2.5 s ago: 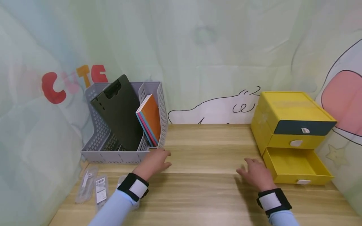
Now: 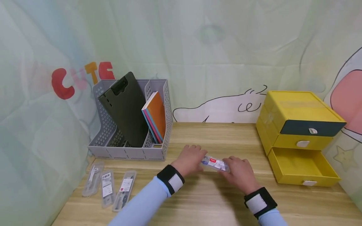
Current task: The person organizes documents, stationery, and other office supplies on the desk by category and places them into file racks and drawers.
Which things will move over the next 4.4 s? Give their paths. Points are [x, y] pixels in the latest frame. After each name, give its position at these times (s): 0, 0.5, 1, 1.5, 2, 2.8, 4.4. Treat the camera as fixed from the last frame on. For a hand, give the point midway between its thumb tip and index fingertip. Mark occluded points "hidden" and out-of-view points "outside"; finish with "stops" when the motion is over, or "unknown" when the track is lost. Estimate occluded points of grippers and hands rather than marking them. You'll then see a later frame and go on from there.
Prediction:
clear plastic case with blue compass and red label: [214, 163] [229, 155] [267, 153] [291, 160] [280, 161] [277, 157] [280, 163]
left hand: [197, 161] [181, 158] [181, 160] [181, 161] [181, 162] [176, 163] unknown
right hand: [213, 166] [229, 160] [266, 163] [291, 170] [277, 173] [272, 161] [239, 163]

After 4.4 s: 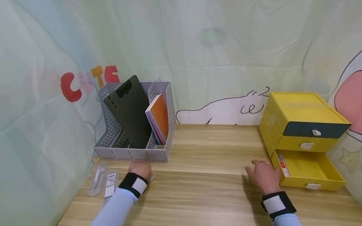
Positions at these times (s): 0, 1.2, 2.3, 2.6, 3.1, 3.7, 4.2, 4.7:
clear plastic compass case with white label: hidden [212, 168] [240, 155] [268, 151] [302, 162] [289, 161] [289, 160] [292, 165]
right hand: [242, 165] [211, 166] [239, 159] [266, 158] [302, 173] [286, 174] [283, 172] [252, 158]

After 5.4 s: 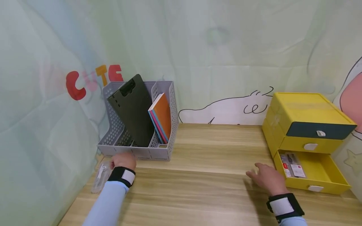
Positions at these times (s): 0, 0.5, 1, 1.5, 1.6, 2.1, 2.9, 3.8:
clear plastic compass case with barcode label: hidden hidden hidden [171, 171] [178, 170] [192, 159] [203, 152] [221, 158]
left hand: [123, 162] [126, 165] [129, 167] [165, 169] [173, 167] [188, 158] [195, 151] [210, 160]
right hand: [244, 168] [243, 168] [244, 169] [242, 169] [243, 169] [242, 170] [239, 169] [219, 158]

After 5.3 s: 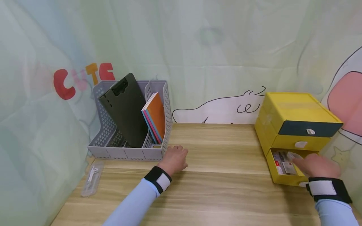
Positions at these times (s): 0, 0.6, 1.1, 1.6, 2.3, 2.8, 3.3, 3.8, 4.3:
clear plastic compass case with barcode label: [295, 158] [297, 159] [301, 164] stops
clear plastic case with silver compass: [92, 180] [92, 180] [92, 180] [92, 180] hidden hidden [160, 170] [190, 164] [213, 167]
left hand: [180, 158] [180, 160] [174, 161] [144, 171] [95, 170] [108, 171] [152, 170] [180, 166] [201, 166]
right hand: [289, 165] [290, 170] [278, 162] [248, 158] [244, 162] [242, 162] [241, 163] [233, 161] [208, 165]

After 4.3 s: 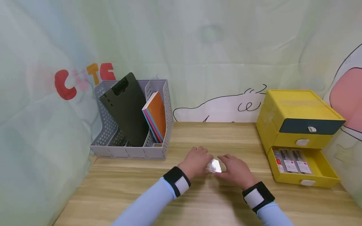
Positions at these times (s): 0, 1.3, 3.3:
clear plastic case with silver compass: [213, 166] [299, 159] [312, 163]
left hand: [202, 165] [180, 154] unknown
right hand: [209, 164] [300, 171] unknown

